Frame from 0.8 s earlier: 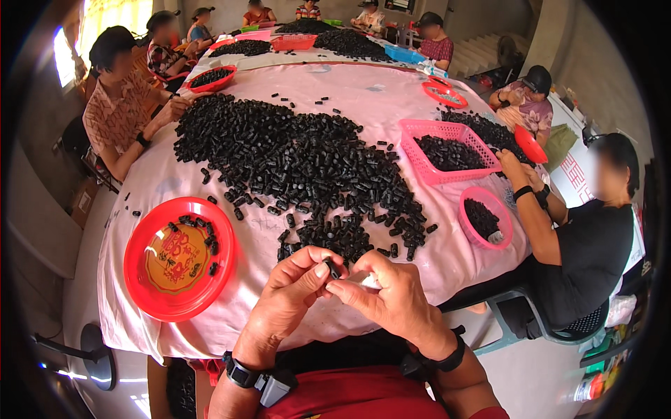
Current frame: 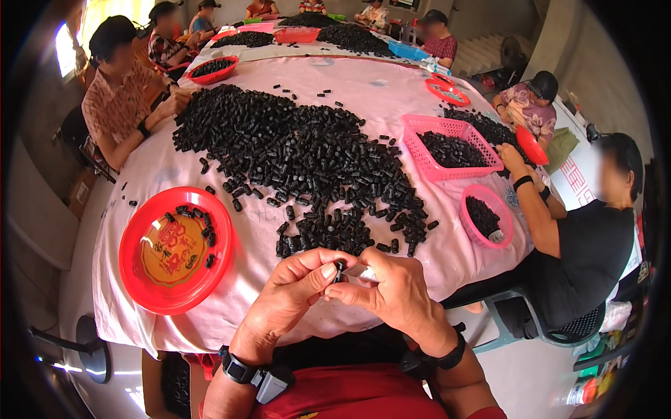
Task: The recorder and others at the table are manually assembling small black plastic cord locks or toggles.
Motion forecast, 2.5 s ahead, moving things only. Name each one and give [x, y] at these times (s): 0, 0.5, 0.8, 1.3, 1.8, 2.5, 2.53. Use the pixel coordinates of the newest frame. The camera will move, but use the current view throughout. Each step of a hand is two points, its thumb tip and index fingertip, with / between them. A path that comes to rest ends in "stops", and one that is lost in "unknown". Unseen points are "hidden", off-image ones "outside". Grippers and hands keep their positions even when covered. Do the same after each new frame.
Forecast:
small white piece: [368, 274] [370, 276] [371, 274] [378, 276] [377, 275] [388, 263] [388, 262]
left hand: [332, 266]/[352, 258] [334, 265]/[354, 257] [330, 262]/[351, 252] [330, 263]/[342, 252] [332, 263]/[344, 253] [199, 215]/[214, 209] [226, 221]/[237, 215]
right hand: [329, 292]/[362, 271] [330, 293]/[362, 275] [331, 290]/[358, 273] [341, 283]/[355, 258] [346, 276]/[348, 267] [357, 258]/[366, 254] [358, 258]/[367, 253]

